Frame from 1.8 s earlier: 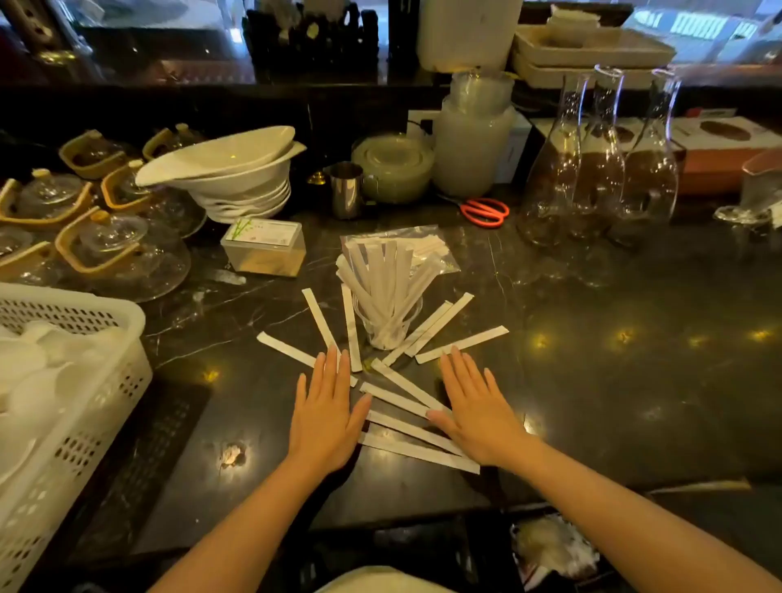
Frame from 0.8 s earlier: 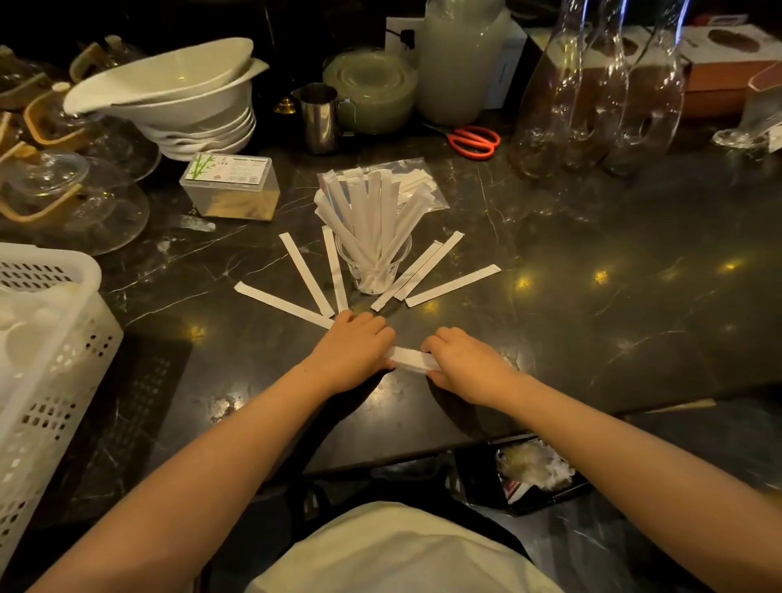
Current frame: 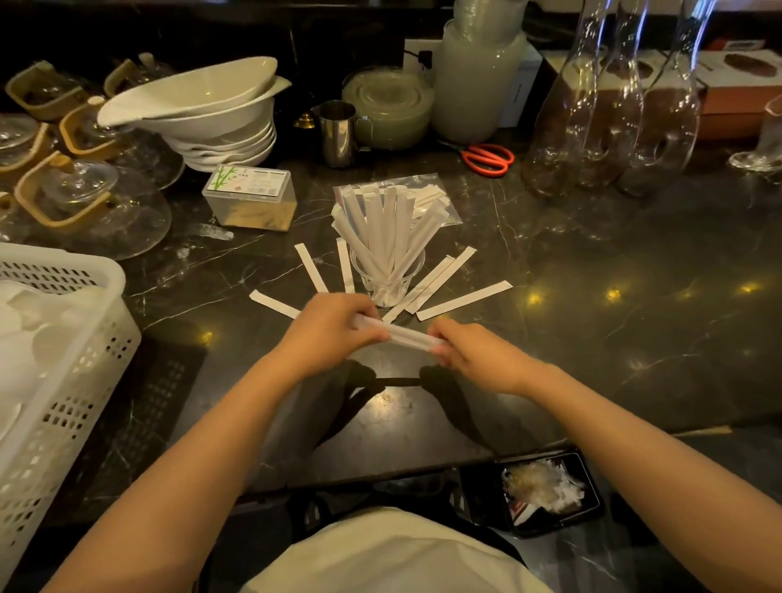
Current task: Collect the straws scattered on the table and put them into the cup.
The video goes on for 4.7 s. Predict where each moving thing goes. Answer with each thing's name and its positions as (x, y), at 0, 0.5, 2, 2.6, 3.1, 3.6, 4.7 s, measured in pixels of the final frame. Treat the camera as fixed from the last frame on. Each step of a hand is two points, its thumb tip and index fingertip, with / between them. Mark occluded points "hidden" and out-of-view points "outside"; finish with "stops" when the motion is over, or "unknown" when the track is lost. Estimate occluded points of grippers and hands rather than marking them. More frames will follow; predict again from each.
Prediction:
bunch of white paper-wrapped straws: (401, 335) (354, 327) (343, 338) (308, 315) (265, 329) (231, 333) (237, 328)
small bunch of white paper-wrapped straws: (440, 290) (440, 290) (427, 313) (330, 318) (269, 331) (236, 336) (240, 330)
small bunch of white paper-wrapped straws: (318, 284) (318, 284) (318, 284) (318, 284) (318, 284) (310, 301) (310, 307)
left hand: (391, 331)/(384, 327) (373, 291)/(404, 317) (357, 308)/(371, 324) (358, 324)/(351, 282) (291, 316)/(297, 306) (256, 309)/(261, 312) (268, 310)/(268, 314)
right hand: (428, 345)/(431, 348) (370, 355)/(363, 355) (444, 308)/(435, 304) (306, 295)/(313, 299) (248, 315)/(262, 320) (274, 307)/(306, 234) (315, 306)/(317, 294)

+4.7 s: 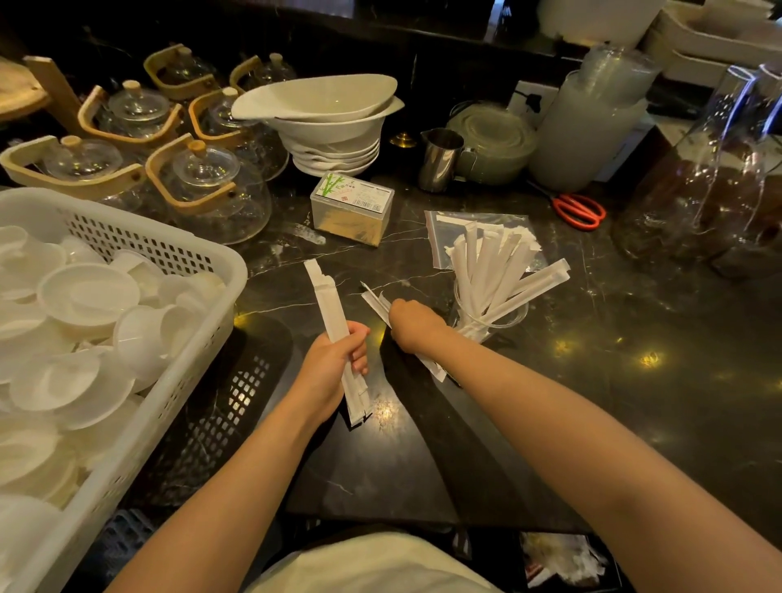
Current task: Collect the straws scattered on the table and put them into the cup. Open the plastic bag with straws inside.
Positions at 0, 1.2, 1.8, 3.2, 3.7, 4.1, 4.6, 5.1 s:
bunch of white paper-wrapped straws: (338, 342) (413, 310) (418, 331) (491, 283) (483, 288) stops
small bunch of white paper-wrapped straws: (340, 345) (413, 310) (418, 331) (491, 283) (483, 288) stops
small bunch of white paper-wrapped straws: (404, 333) (430, 305) (425, 331) (500, 280) (488, 286) stops
left hand: (367, 329)/(370, 334) (435, 318)/(448, 314) (433, 338)/(435, 311) (507, 260)/(507, 231) (493, 249)/(492, 238) (478, 242)/(478, 207) (482, 188)/(477, 150) (458, 221)/(456, 190)
right hand: (400, 330)/(400, 317) (386, 316)/(399, 272) (388, 322)/(395, 310) (491, 236)/(493, 222) (504, 233)/(484, 244) (503, 241)/(497, 208) (514, 185)/(523, 142) (499, 218)/(504, 185)

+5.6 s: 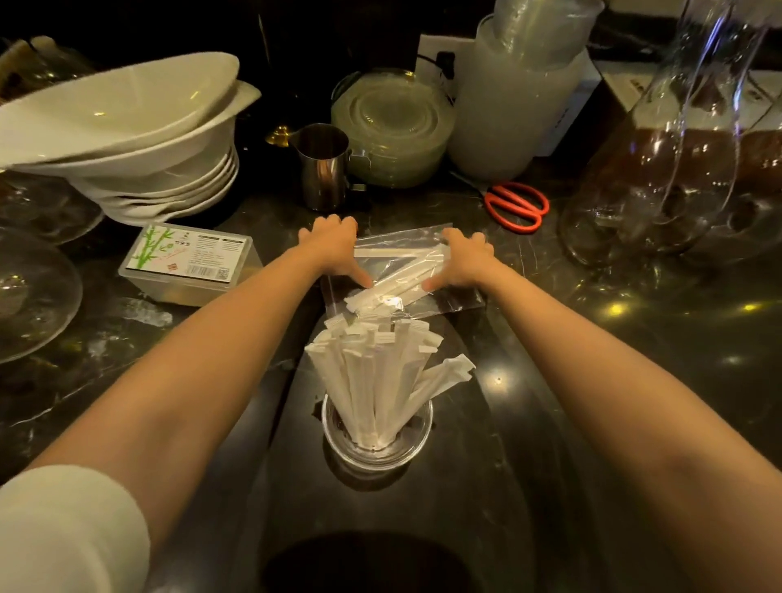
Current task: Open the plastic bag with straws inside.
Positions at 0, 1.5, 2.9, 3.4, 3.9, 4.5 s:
clear plastic zip bag: (401, 273) (318, 437) outside outside outside outside
bundle of white paper-wrapped refill straws: (398, 281) outside outside outside outside outside
left hand: (373, 283)/(353, 229) (216, 352)/(187, 310) (328, 513)/(329, 547) (325, 462)/(332, 475) outside outside
right hand: (418, 287)/(444, 233) (443, 404)/(454, 395) outside outside outside outside

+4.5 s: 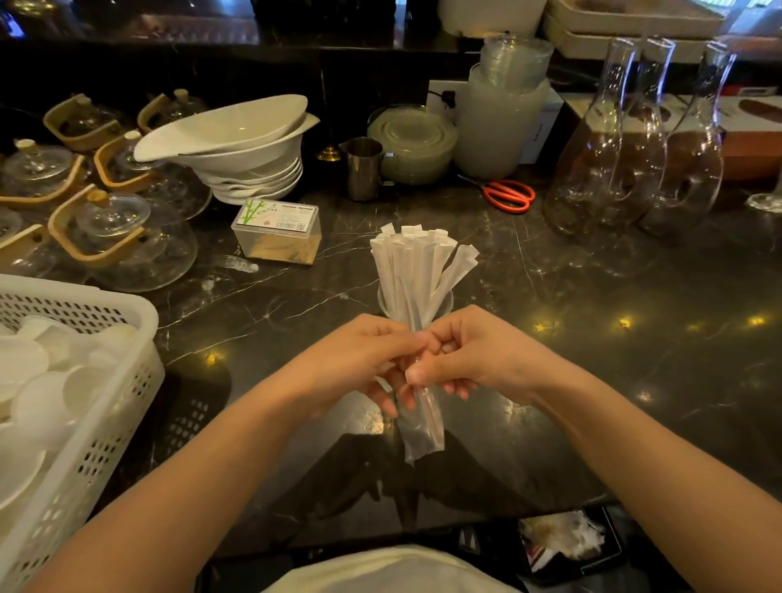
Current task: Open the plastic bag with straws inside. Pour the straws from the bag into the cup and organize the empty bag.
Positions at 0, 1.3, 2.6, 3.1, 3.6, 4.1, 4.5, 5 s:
clear plastic zip bag: (419, 397) (413, 407) (413, 392) (409, 389) (414, 391) (369, 314) (382, 247) (445, 196)
bundle of white paper-wrapped refill straws: (422, 410) (415, 419) (416, 396) (404, 393) (404, 403) (350, 307) (351, 236) (447, 192)
left hand: (437, 336)/(438, 375) (429, 357)/(422, 372) (367, 367)/(358, 391) (363, 356)/(346, 384) (405, 352)/(385, 411) (317, 339)/(380, 322) (357, 259)/(358, 222) (441, 213)/(447, 177)
right hand: (402, 377)/(415, 380) (400, 374)/(407, 392) (455, 362)/(486, 370) (460, 372)/(450, 336) (407, 306)/(371, 307) (398, 241)/(363, 212) (475, 295)/(451, 191) (456, 201)/(455, 168)

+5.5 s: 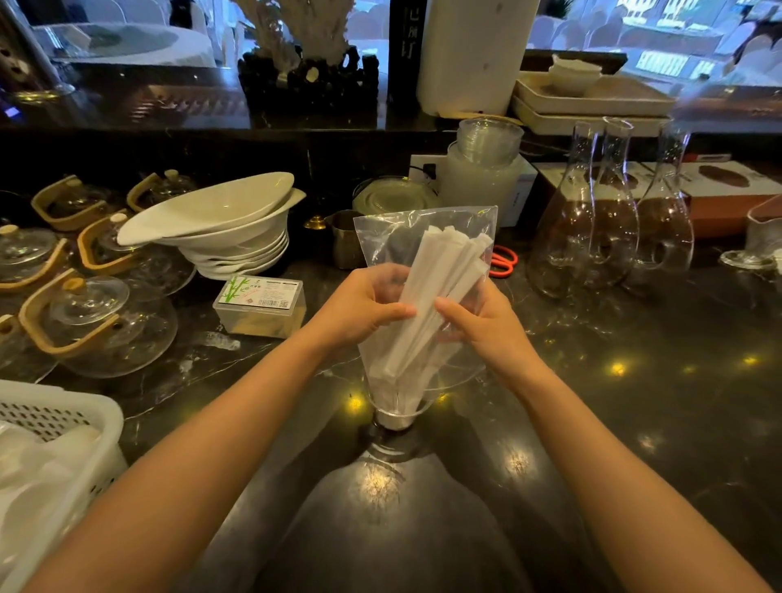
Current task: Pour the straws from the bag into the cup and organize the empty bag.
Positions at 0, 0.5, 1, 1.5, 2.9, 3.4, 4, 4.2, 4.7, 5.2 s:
clear plastic zip bag: (428, 300) (423, 290) (418, 284) (419, 265) (439, 229) (495, 238) (502, 251) (484, 232) (446, 274) (440, 298)
bundle of white paper-wrapped refill straws: (428, 300) (432, 300) (419, 324) (406, 360) stops
left hand: (423, 307)/(429, 277) (418, 305)/(427, 273) (405, 298)/(424, 270) (396, 275)/(408, 263) (366, 114)/(385, 138) (456, 227)/(424, 169) (472, 198)/(482, 200) (452, 179)/(459, 185) (415, 235)/(421, 233) (417, 288)/(414, 274)
right hand: (432, 297)/(440, 264) (434, 283)/(434, 255) (425, 284)/(430, 259) (440, 259)/(437, 249) (496, 295)/(500, 292) (541, 285)/(541, 265) (578, 231)/(552, 211) (536, 191)/(529, 197) (476, 278)/(480, 256) (464, 293)/(464, 289)

